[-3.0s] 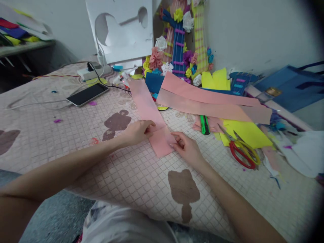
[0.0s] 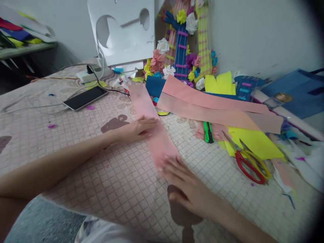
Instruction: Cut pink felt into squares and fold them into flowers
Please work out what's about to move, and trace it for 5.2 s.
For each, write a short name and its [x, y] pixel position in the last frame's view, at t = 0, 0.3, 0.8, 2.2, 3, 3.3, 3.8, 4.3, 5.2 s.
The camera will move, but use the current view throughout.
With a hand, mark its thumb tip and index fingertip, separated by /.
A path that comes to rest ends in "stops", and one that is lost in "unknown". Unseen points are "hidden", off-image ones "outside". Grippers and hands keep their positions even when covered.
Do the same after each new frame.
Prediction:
left hand: [152, 134]/[160, 126] [153, 137]/[150, 135] [151, 142]/[149, 141] [152, 144]/[148, 142] [149, 143]/[145, 144] stops
right hand: [171, 191]/[162, 168] [182, 141]/[176, 135] [169, 136]/[164, 130] [169, 137]/[169, 134] [172, 149]/[170, 134] [172, 150]/[170, 136] [172, 150]/[170, 137] [173, 149]/[168, 138] [164, 188]/[157, 166]

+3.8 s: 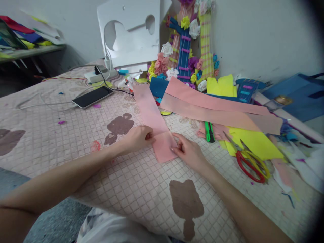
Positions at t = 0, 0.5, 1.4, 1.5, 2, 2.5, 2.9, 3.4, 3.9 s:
left hand: [152, 139]/[149, 140] [151, 140]/[149, 139] [151, 139]/[149, 140] [151, 139]/[148, 140] [156, 137]/[158, 136] [164, 161]/[177, 149] [168, 153]/[181, 145] [174, 175]/[186, 157] [168, 204]/[184, 176]
right hand: [174, 148]/[172, 135] [175, 147]/[171, 136] [166, 184]/[159, 162] [167, 184]/[159, 163] [165, 192]/[157, 166] [176, 186]/[178, 158] [165, 200]/[159, 170] [187, 203]/[176, 191] [251, 165]/[259, 163]

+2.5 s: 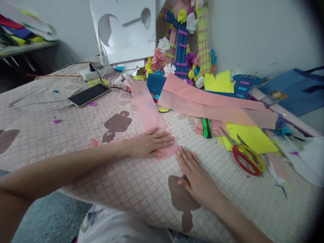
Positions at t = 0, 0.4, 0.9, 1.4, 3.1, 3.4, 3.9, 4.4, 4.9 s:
long pink felt strip: [150, 117] [149, 116] [150, 118] [152, 119] [151, 122] [128, 127] [122, 134] [122, 134] [123, 132]
red and yellow scissors: [244, 154] [244, 154] [244, 154] [244, 152] hidden [199, 138] [201, 140] [204, 141] [206, 141]
left hand: [162, 157]/[174, 144] [166, 149]/[179, 141] [172, 170]/[183, 152] [166, 198]/[181, 171] [139, 97]/[136, 98] [103, 113]/[103, 109] [166, 152]/[174, 148] [176, 160]/[181, 141] [171, 147]/[169, 140]
right hand: [174, 180]/[175, 154] [163, 194]/[157, 166] [184, 196]/[173, 185] [246, 159]/[253, 157] unknown

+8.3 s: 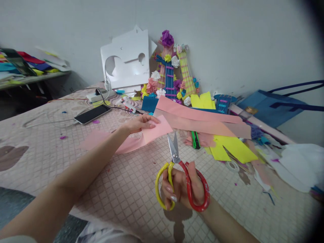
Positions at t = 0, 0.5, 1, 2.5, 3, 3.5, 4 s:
left hand: [154, 127]/[158, 124] [155, 132]/[158, 129] [155, 134]/[159, 130] [154, 137]/[159, 133] stops
right hand: [192, 160]/[166, 179] [194, 159]/[167, 177] [194, 159]/[172, 176] [192, 159]/[175, 180] [191, 159]/[177, 181] [192, 159]/[174, 180] [193, 159]/[177, 181]

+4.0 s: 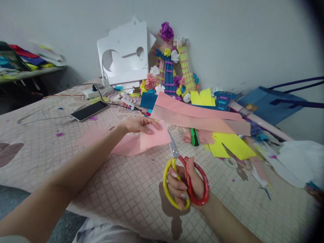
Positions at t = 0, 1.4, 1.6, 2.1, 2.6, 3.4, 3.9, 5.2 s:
red and yellow scissors: [179, 165] [179, 166] [180, 165] [179, 166] [179, 164] [179, 165] [181, 163] [220, 145]
small pink felt square: hidden hidden hidden hidden hidden [157, 147] [156, 148] [163, 157]
left hand: [153, 135]/[158, 130] [154, 140]/[162, 135] [154, 141]/[162, 136] [154, 141]/[161, 136] [154, 143]/[163, 139] [155, 146]/[163, 142] [155, 146]/[164, 144] [157, 144]/[157, 144]
right hand: [191, 156]/[175, 177] [191, 155]/[172, 176] [191, 156]/[173, 176] [190, 156]/[173, 176] [190, 156]/[174, 175] [188, 155]/[175, 174] [192, 153]/[178, 171] [217, 146]/[224, 148]

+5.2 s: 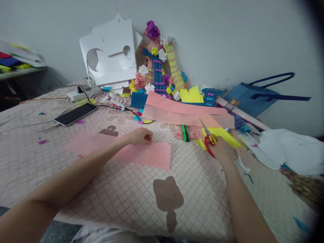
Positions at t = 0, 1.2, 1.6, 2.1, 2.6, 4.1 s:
long pink felt strip: [114, 148] [137, 132] [141, 120] [136, 121] stops
small pink felt square: [156, 155] [163, 137] [173, 126] [166, 142] [153, 150] [150, 151]
left hand: [149, 143]/[150, 143] [126, 121]/[127, 121] [134, 112]/[136, 111] [152, 134]/[150, 131] [149, 143]/[150, 134] [143, 155]/[145, 158]
right hand: [206, 140]/[213, 141] [169, 130]/[168, 132] [181, 121]/[180, 123] [170, 134]/[171, 130] [166, 158]/[160, 154] [155, 157]/[155, 160]

